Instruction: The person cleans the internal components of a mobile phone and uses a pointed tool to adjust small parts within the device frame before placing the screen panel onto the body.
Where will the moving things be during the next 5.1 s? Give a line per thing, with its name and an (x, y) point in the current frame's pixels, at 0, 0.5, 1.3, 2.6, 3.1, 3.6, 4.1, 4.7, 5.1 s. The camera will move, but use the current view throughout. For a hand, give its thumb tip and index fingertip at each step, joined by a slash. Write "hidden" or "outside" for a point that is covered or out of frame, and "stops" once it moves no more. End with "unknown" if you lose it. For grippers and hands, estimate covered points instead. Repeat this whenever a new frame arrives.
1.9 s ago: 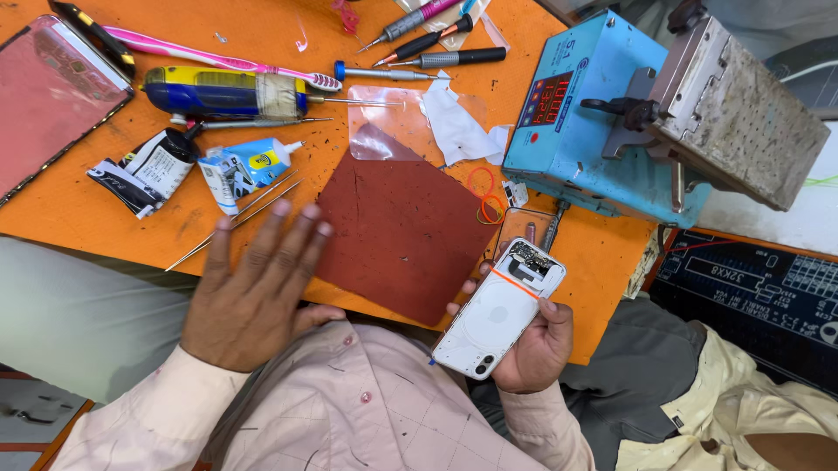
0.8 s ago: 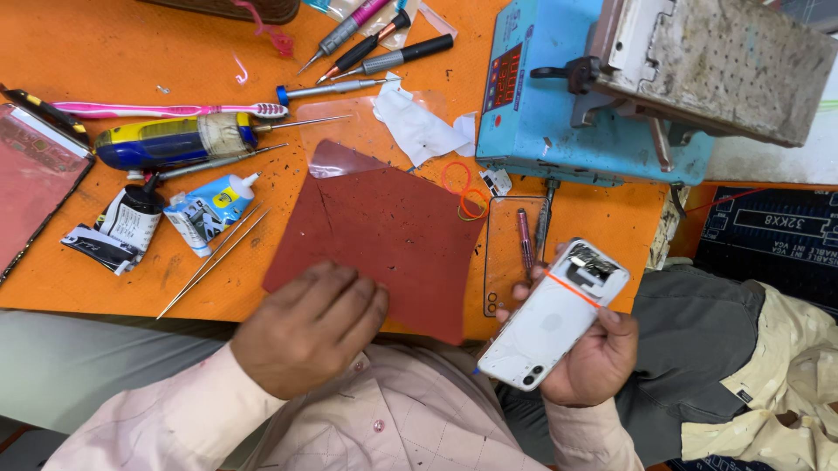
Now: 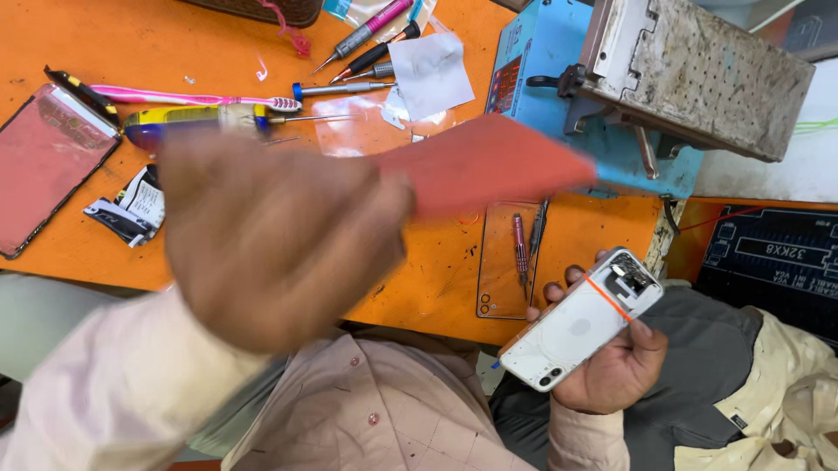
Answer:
white phone with orange rubber band: (581, 319) (555, 311) (527, 308) (379, 280) (357, 266) stops
dark red rubber mat: (452, 170) (375, 255) (372, 256) (363, 251) stops
metal tweezers: (207, 245) (207, 245) (207, 245) (207, 245) (207, 245) (207, 245) (210, 244) (222, 274) (222, 299)
small phone circuit board: (631, 272) (596, 261) (563, 255) (390, 223) (364, 212) stops
left hand: (373, 216)/(376, 198) (351, 344)/(369, 311) (346, 306)/(335, 209) (350, 316)/(358, 295) (334, 297)/(323, 271) (328, 301)/(316, 277) (179, 278)/(168, 261) (212, 288)/(185, 277) (275, 250)/(261, 236)
right hand: (641, 327)/(602, 265) (613, 313)/(571, 256) (584, 304)/(535, 252) (426, 268)/(403, 235) (401, 265)/(408, 225) (383, 254)/(388, 218) (373, 240)/(371, 198) (379, 232)/(376, 202) (398, 232)/(386, 208)

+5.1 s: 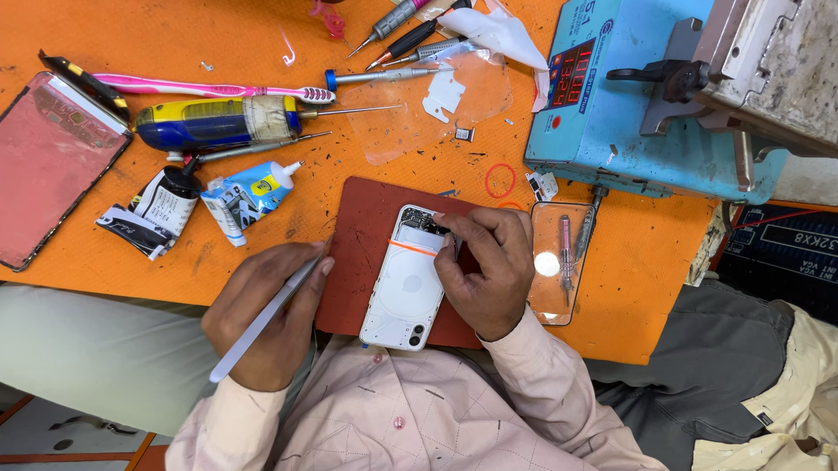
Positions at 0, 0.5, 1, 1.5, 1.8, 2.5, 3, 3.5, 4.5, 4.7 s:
metal tweezers: (268, 315) (336, 298) (353, 295) (358, 297) (360, 300) (357, 300) (360, 303) (361, 302) (335, 302) (318, 307)
small phone circuit board: (422, 221) (422, 221) (422, 221) (422, 221) (422, 221) (422, 221) (425, 224) (425, 225) (422, 232) (412, 243)
left hand: (324, 262)/(312, 248) (390, 256)/(379, 240) (396, 252)/(388, 239) (397, 255)/(393, 244) (400, 258)/(393, 243) (399, 256)/(393, 245) (404, 256)/(395, 246) (405, 258)/(398, 241) (389, 260)/(375, 251) (375, 272)/(359, 263)
right hand: (452, 241)/(446, 218) (451, 243)/(457, 211) (449, 246)/(457, 209) (450, 244)/(458, 207) (449, 247)/(458, 206) (446, 249)/(458, 207) (445, 250)/(457, 211) (446, 249)/(450, 216) (453, 249)/(459, 234) (455, 250)/(461, 234)

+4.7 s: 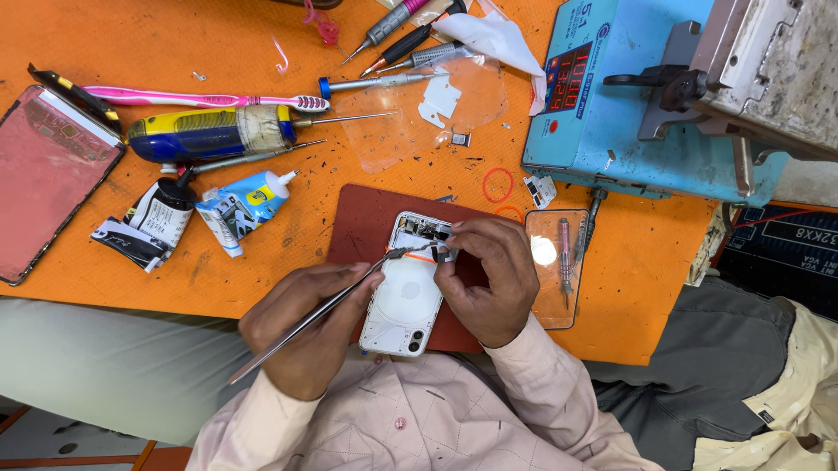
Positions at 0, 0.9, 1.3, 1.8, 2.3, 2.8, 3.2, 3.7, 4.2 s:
white phone with orange rubber band: (409, 284) (409, 284) (406, 288) (408, 285) (418, 302) (394, 291) (381, 290) (377, 280) (376, 298)
metal tweezers: (314, 317) (311, 267) (306, 230) (308, 243) stops
small phone circuit board: (407, 250) (379, 163) stops
left hand: (370, 281)/(354, 273) (315, 245)/(322, 227) (311, 259)/(322, 225) (269, 310)/(275, 295) (257, 329)/(248, 325) (367, 388)/(346, 277) (384, 291)/(412, 237) (390, 281)/(413, 231) (417, 329)/(416, 247)
right hand: (451, 256)/(456, 241) (466, 308)/(460, 283) (419, 336)/(374, 310) (391, 294)/(368, 288) (422, 319)/(406, 308) (401, 306)/(400, 282) (395, 295)/(387, 263) (488, 318)/(487, 298) (473, 311)/(454, 289)

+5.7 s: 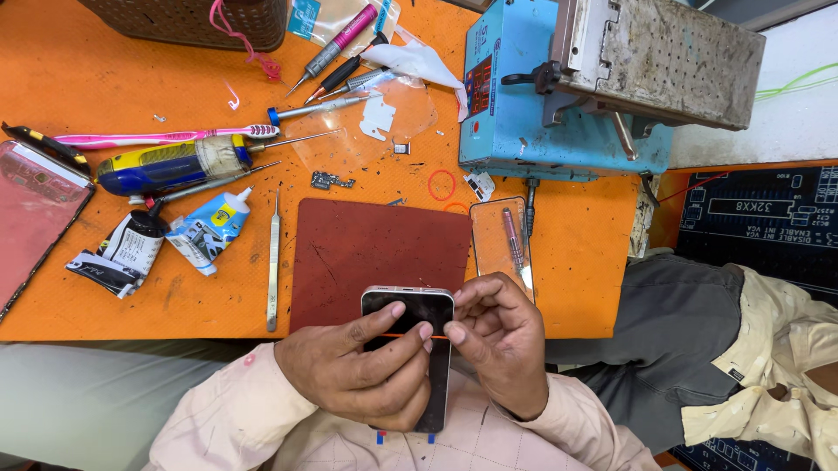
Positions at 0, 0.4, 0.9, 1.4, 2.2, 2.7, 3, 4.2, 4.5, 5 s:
white phone with orange rubber band: (407, 353) (417, 324) (417, 323) (392, 369) (408, 385) (409, 382) (404, 330) (445, 331) stops
left hand: (412, 359)/(412, 372) (417, 364)/(418, 359) (413, 359)/(413, 357) (396, 340)/(391, 368) (409, 374)/(394, 388) (411, 366)/(402, 372) (408, 313)/(407, 300) (420, 331)/(437, 298) (418, 329)/(438, 298) (420, 324)/(442, 298)
right hand: (452, 329)/(462, 301) (461, 320)/(467, 303) (463, 318)/(466, 302) (445, 335)/(449, 309) (469, 327)/(438, 315) (473, 310)/(446, 296) (472, 402)/(460, 346) (444, 415)/(439, 364) (448, 407)/(444, 367) (452, 405)/(448, 375)

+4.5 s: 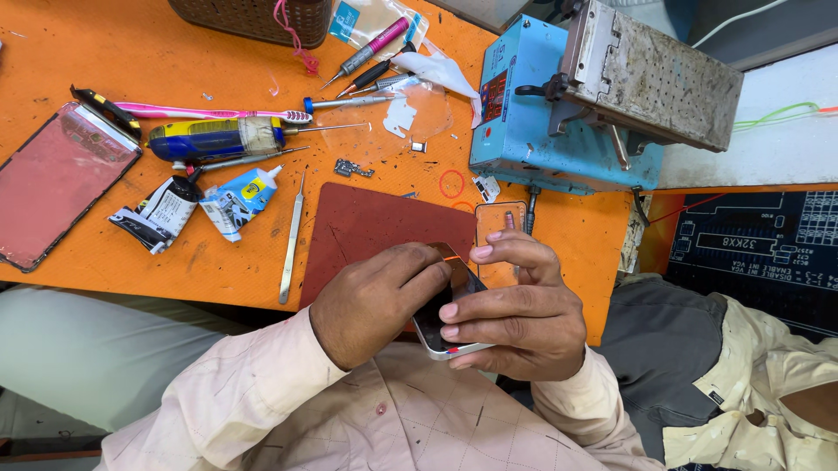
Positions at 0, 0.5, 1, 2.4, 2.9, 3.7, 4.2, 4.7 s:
white phone with orange rubber band: (449, 301) (449, 301) (370, 264) (351, 237) (355, 234) (362, 230) (364, 229) (370, 234)
left hand: (426, 302)/(448, 271) (429, 297)/(452, 272) (404, 300)/(413, 281) (386, 258)/(381, 236) (392, 256)/(389, 235) (400, 256)/(395, 231) (401, 254)/(404, 242) (405, 257)/(406, 246)
right hand: (451, 370)/(451, 329) (455, 367)/(455, 337) (529, 312)/(530, 266) (451, 291)/(453, 278) (448, 262)/(456, 246) (448, 236)/(447, 221) stops

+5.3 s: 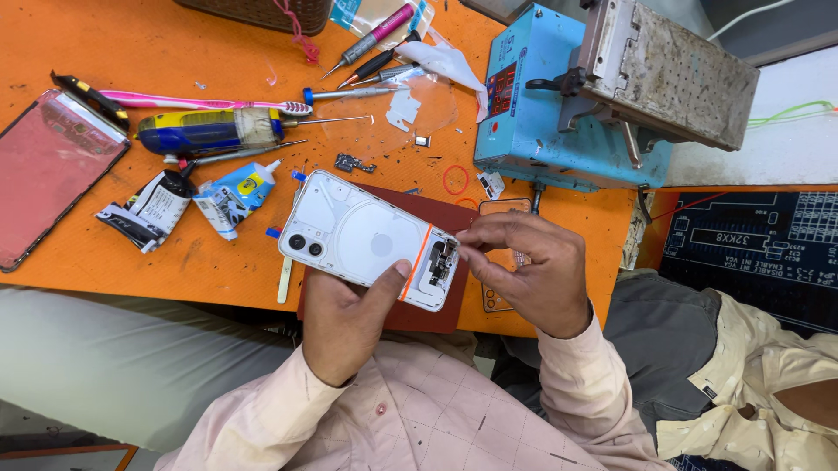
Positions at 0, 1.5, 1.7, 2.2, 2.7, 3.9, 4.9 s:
white phone with orange rubber band: (369, 242) (389, 251) (391, 249) (398, 258) (404, 266) (379, 239) (380, 254)
left hand: (403, 264)/(404, 249) (410, 273)/(413, 265) (411, 266)/(417, 264) (408, 271)/(409, 270) (410, 286)/(410, 277) (384, 248)/(393, 231) (385, 265)/(394, 244)
right hand: (464, 252)/(468, 233) (463, 282)/(472, 264) (442, 277)/(448, 258) (440, 295)/(414, 266) (458, 287)/(457, 262) (441, 322)/(455, 316) (480, 296)/(495, 297)

